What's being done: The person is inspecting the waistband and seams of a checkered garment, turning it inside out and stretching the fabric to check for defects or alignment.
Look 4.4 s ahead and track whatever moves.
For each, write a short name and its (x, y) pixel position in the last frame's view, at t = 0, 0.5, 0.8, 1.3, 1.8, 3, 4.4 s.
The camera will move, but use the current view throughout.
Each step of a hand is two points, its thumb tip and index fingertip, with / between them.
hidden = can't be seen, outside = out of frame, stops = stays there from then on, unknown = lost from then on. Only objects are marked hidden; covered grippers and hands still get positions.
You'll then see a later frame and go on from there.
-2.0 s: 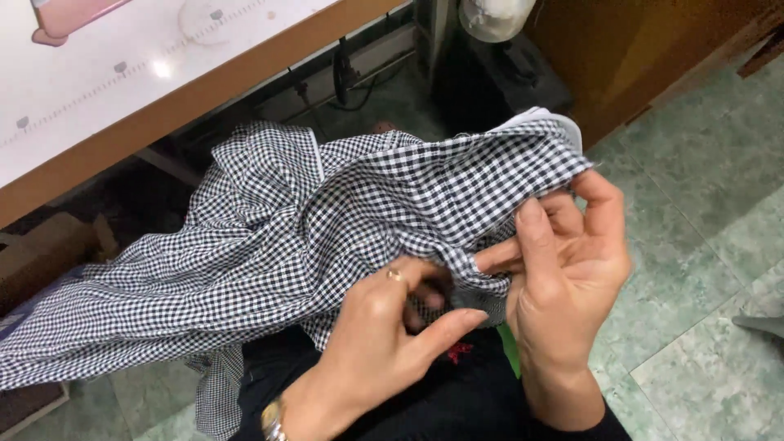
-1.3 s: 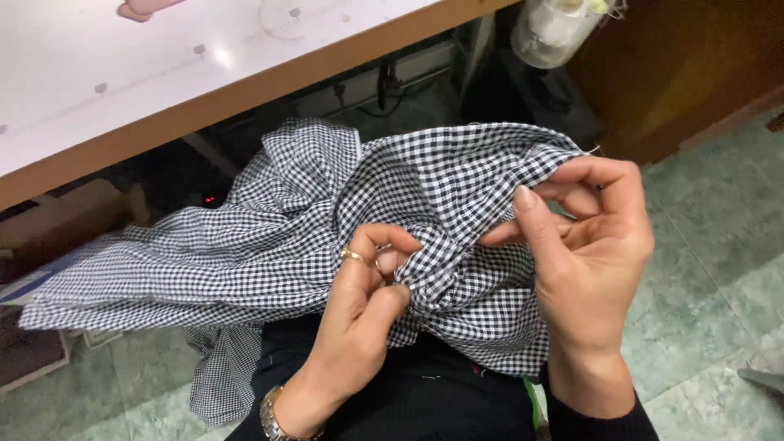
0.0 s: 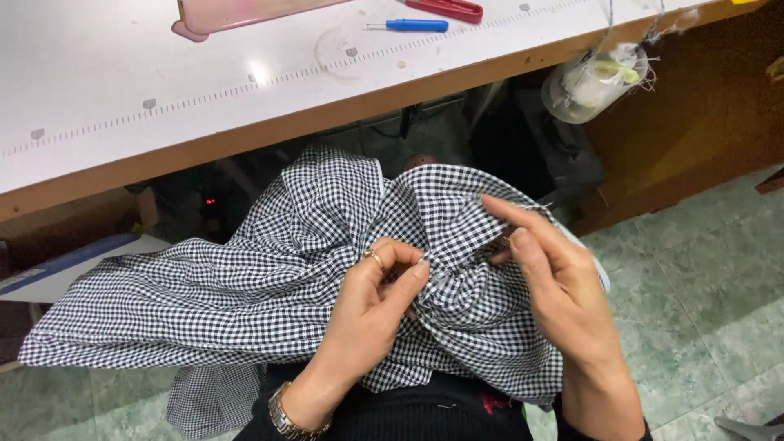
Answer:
black and white checkered garment: (343, 263) (359, 300) (361, 301) (356, 294) (352, 288) (356, 292) (387, 287)
left hand: (424, 267)/(430, 271) (476, 322)/(474, 310) (512, 339)/(517, 325) (487, 338)/(491, 322) (445, 340)/(440, 352) (409, 311)/(424, 292) (430, 380)/(416, 346)
right hand: (515, 233)/(487, 202) (569, 320)/(534, 255) outside/(512, 381) outside/(605, 407) (521, 395)/(528, 323) (510, 332)/(520, 339) (549, 298)/(543, 302)

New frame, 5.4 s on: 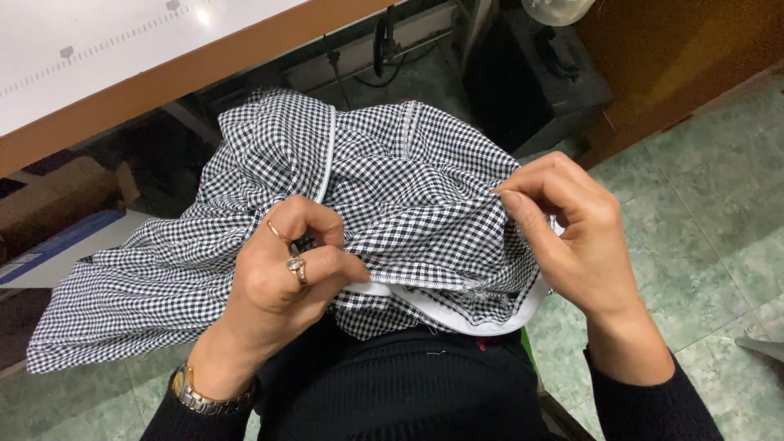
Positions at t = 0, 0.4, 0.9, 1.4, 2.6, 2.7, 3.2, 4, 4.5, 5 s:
black and white checkered garment: (349, 214) (350, 216) (346, 216) (325, 223) (326, 222) (326, 222) (322, 218) (318, 221) (310, 222) (306, 219)
left hand: (365, 254)/(361, 271) (352, 238)/(358, 259) (337, 215)/(343, 234) (428, 357)/(416, 330) (432, 250)/(417, 215) (429, 248)/(410, 209) (419, 240)/(407, 199) (427, 255)/(429, 230) (442, 261)/(432, 233) (430, 250)/(435, 242)
right hand: (507, 190)/(502, 204) (510, 181)/(508, 197) (512, 173)/(510, 187) (511, 158)/(507, 173) (522, 170)/(518, 174) (537, 171)/(542, 162) (490, 201)/(497, 228) (476, 199)/(485, 230) (467, 201)/(476, 230) (461, 190)/(465, 216)

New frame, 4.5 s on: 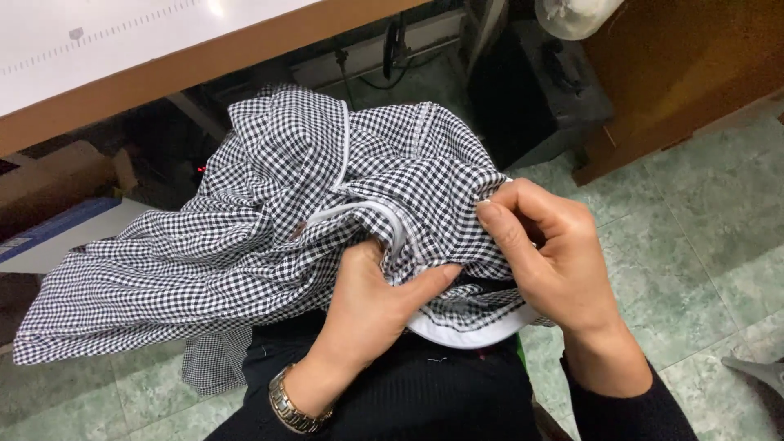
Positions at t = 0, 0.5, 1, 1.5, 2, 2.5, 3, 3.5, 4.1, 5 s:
black and white checkered garment: (325, 218) (320, 215) (321, 217) (322, 218) (322, 191) (322, 175) (315, 187) (295, 204) (313, 211) (381, 200)
left hand: (456, 265)/(445, 236) (444, 253)/(448, 245) (460, 264)/(457, 237) (493, 254)/(469, 198) (399, 162)/(389, 164) (363, 144)/(356, 124) (355, 154)/(349, 127) (350, 179)/(349, 151) (379, 193)/(383, 165) (272, 163)/(281, 179)
right hand: (485, 206)/(491, 235) (478, 195)/(480, 220) (498, 186)/(508, 216) (519, 185)/(515, 205) (525, 219)/(519, 186) (541, 239)/(537, 240) (329, 22)/outside (329, 25)/outside (475, 117)/(454, 121) (546, 304)/(555, 292)

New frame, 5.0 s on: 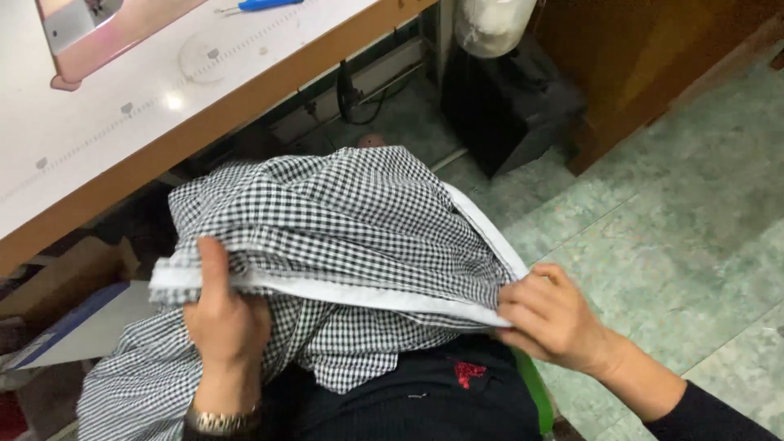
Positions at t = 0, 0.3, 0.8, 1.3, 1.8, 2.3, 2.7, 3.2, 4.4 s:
black and white checkered garment: (312, 257) (325, 257) (327, 256) (323, 264) (323, 264) (298, 272) (299, 273) (302, 276) (318, 271)
left hand: (209, 245)/(221, 256) (185, 239)/(211, 207) (211, 251)/(227, 216) (201, 249)/(224, 215) (197, 248)/(226, 216) (189, 253)/(232, 238) (181, 258)/(227, 218) (186, 259)/(232, 217) (199, 241)/(242, 213)
right hand: (493, 326)/(504, 311) (533, 277)/(512, 290) (494, 228)/(509, 229) (511, 290)/(494, 271) (499, 287)/(491, 282) (541, 250)/(536, 222) (572, 212)/(569, 206) (576, 203)/(572, 194) (587, 197)/(582, 202)

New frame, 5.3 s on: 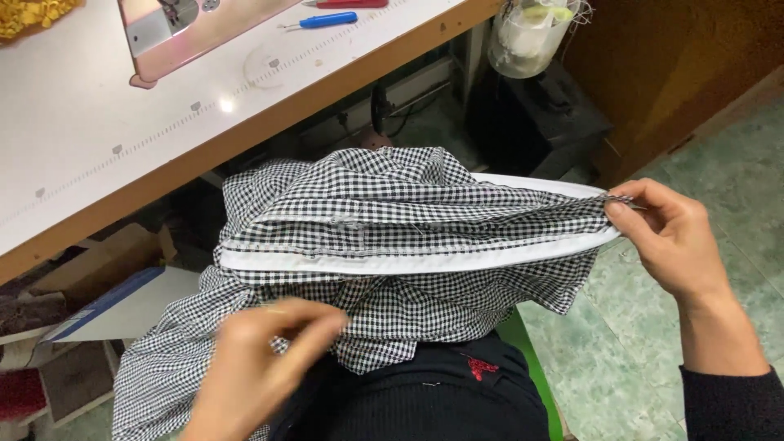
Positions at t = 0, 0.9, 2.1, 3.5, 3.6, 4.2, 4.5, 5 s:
black and white checkered garment: (355, 257) (382, 243) (375, 250) (333, 267) (330, 269) (316, 270) (308, 278) (306, 277)
left hand: (339, 323)/(346, 312) (331, 273)/(334, 265) (319, 272)/(329, 265) (325, 272)/(321, 273) (323, 274)/(317, 273) (294, 283)/(271, 258) (299, 324)/(277, 301) (335, 327)/(322, 305)
right hand: (609, 207)/(608, 203) (598, 236)/(589, 224) (589, 239)/(589, 235) (456, 274)/(457, 254) (439, 271)/(440, 254) (421, 258)/(424, 259) (444, 258)/(443, 256) (528, 209)/(527, 210)

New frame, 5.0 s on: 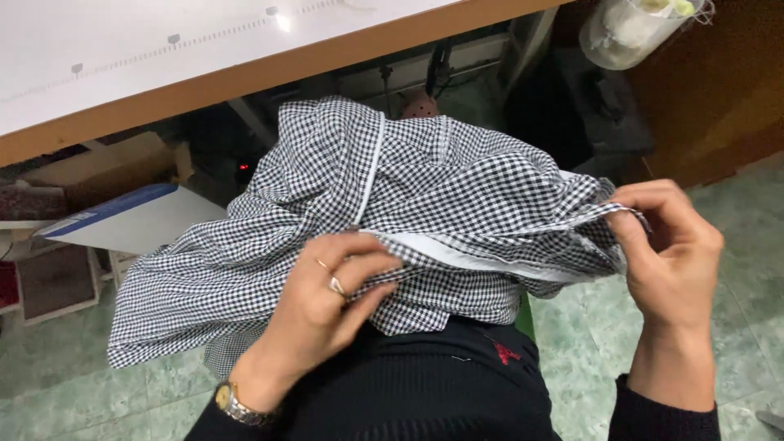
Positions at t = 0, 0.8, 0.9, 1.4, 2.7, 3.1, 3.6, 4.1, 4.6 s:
black and white checkered garment: (368, 227) (380, 218) (384, 217) (420, 244) (426, 222) (412, 221) (396, 225) (397, 224) (390, 225)
left hand: (396, 284)/(393, 259) (516, 269)/(550, 264) (504, 256)/(582, 266) (585, 167)/(560, 182) (409, 259)/(423, 197) (372, 269)/(367, 220) (333, 302)/(308, 249) (289, 273)/(294, 272) (282, 273)/(289, 271)
right hand: (614, 206)/(612, 207) (602, 202)/(596, 207) (601, 202)/(596, 209) (584, 265)/(579, 258) (635, 253)/(624, 227) (601, 256)/(582, 252) (574, 265)/(590, 259) (594, 264)/(593, 268) (565, 299)/(581, 302)

